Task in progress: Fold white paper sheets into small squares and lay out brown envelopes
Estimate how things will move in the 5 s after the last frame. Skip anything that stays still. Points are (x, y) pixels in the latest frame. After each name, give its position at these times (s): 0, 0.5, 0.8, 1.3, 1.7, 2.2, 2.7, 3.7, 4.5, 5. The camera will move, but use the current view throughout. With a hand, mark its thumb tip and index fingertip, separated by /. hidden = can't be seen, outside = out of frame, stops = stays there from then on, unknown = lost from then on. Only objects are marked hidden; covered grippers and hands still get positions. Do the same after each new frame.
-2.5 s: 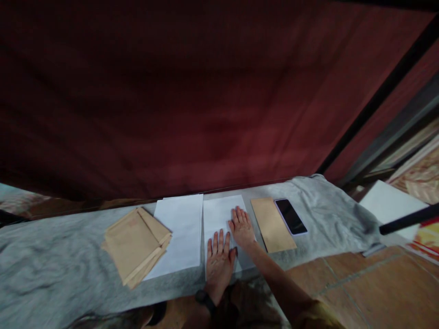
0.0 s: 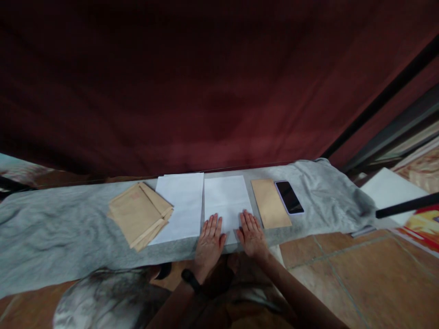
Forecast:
left hand: (223, 235)/(221, 218) (220, 246)/(220, 229) (215, 246)/(220, 230) (213, 245)/(220, 240) (213, 238)/(213, 227) (210, 227)/(212, 228) (208, 224)/(209, 227) (211, 219)/(210, 209) (226, 217)/(222, 203) (230, 213)/(225, 201)
right hand: (238, 231)/(241, 214) (245, 239)/(249, 221) (245, 239)/(249, 222) (256, 243)/(249, 227) (258, 227)/(251, 221) (259, 222)/(257, 219) (255, 220)/(255, 207) (231, 217)/(232, 203) (229, 209)/(229, 198) (238, 205)/(242, 193)

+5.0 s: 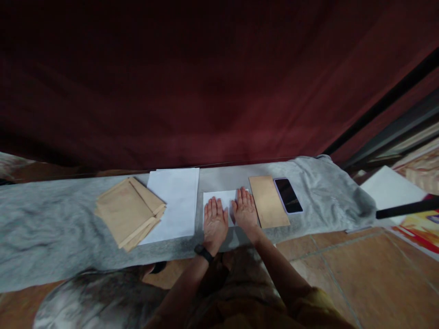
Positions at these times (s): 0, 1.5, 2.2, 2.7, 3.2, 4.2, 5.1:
white paper sheet: (228, 208) (227, 209) (228, 209) (227, 208) (226, 208) (236, 203) (229, 210)
left hand: (226, 212)/(221, 199) (220, 220)/(212, 206) unknown
right hand: (234, 203)/(239, 191) (232, 219)/(236, 204) (232, 216)/(235, 203) (230, 206)/(233, 193) (231, 206)/(233, 194) (245, 209)/(240, 206) (236, 216)/(238, 203)

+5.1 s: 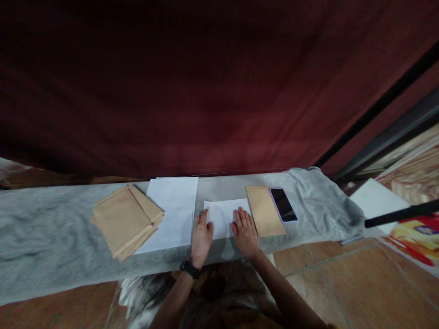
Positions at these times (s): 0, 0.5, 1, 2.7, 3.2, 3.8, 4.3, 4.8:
left hand: (209, 223)/(209, 209) (225, 228)/(227, 214) (225, 219)/(227, 207) unknown
right hand: (234, 225)/(235, 211) (229, 217)/(228, 206) (231, 213)/(231, 201) unknown

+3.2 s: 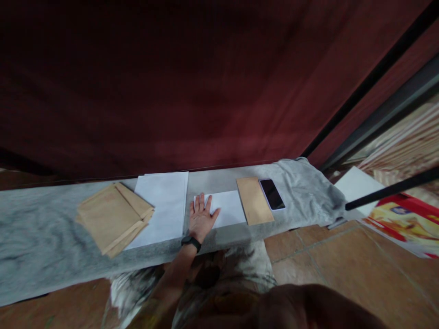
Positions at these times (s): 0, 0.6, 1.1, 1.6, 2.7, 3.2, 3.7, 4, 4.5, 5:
left hand: (218, 211)/(210, 197) (217, 210)/(210, 197) (215, 210)/(209, 198) (227, 233)/(225, 221) (213, 222)/(200, 208) (208, 224)/(198, 211) (225, 214)/(221, 202) (221, 203)/(218, 193) (212, 222)/(206, 208) (212, 223)/(206, 209)

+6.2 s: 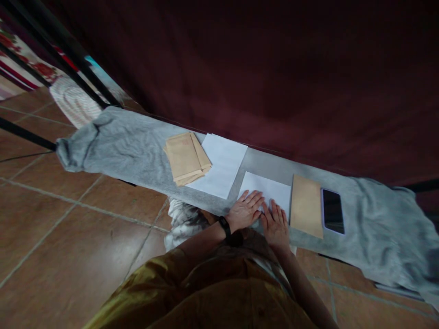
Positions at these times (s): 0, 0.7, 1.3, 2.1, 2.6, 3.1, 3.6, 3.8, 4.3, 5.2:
white paper sheet: (264, 195) (265, 193) (266, 192) (262, 192) (278, 170) (265, 195) (258, 196) stops
left hand: (260, 213)/(265, 200) (269, 189)/(272, 179) (259, 205)/(267, 196) unknown
right hand: (263, 218)/(264, 204) (264, 221)/(261, 209) (263, 220)/(263, 207) (269, 194)/(276, 184) (285, 190)/(295, 178) (270, 223)/(266, 204) (267, 225)/(259, 207) (269, 227)/(260, 208) (275, 228)/(268, 208) (262, 192)/(265, 181)

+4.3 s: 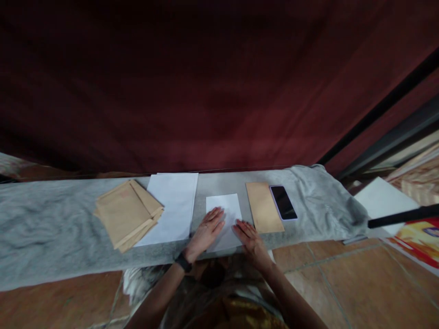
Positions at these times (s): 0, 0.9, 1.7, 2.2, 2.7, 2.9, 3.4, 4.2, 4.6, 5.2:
left hand: (222, 224)/(226, 213) (220, 255)/(222, 233) (217, 252)/(222, 233) (203, 233)/(208, 229) (209, 220)/(205, 209) (207, 222)/(210, 211) (229, 219)/(224, 206) (226, 237)/(227, 221) stops
right hand: (246, 245)/(233, 228) (224, 215)/(223, 202) (232, 252)/(230, 232) (244, 234)/(241, 223) (237, 211)/(236, 211) (236, 216)/(236, 204) (232, 227)/(229, 212) (229, 222)/(226, 211) (213, 206)/(210, 198) (229, 215)/(231, 202)

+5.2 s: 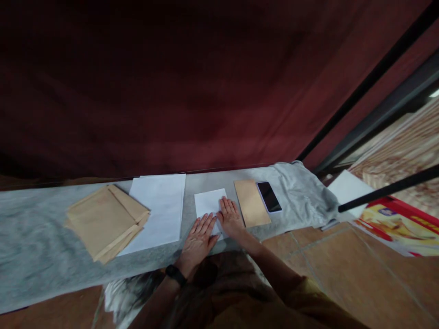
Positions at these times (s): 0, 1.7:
left hand: (217, 236)/(217, 220) (203, 201)/(199, 205)
right hand: (219, 214)/(221, 201) (222, 224)/(225, 209)

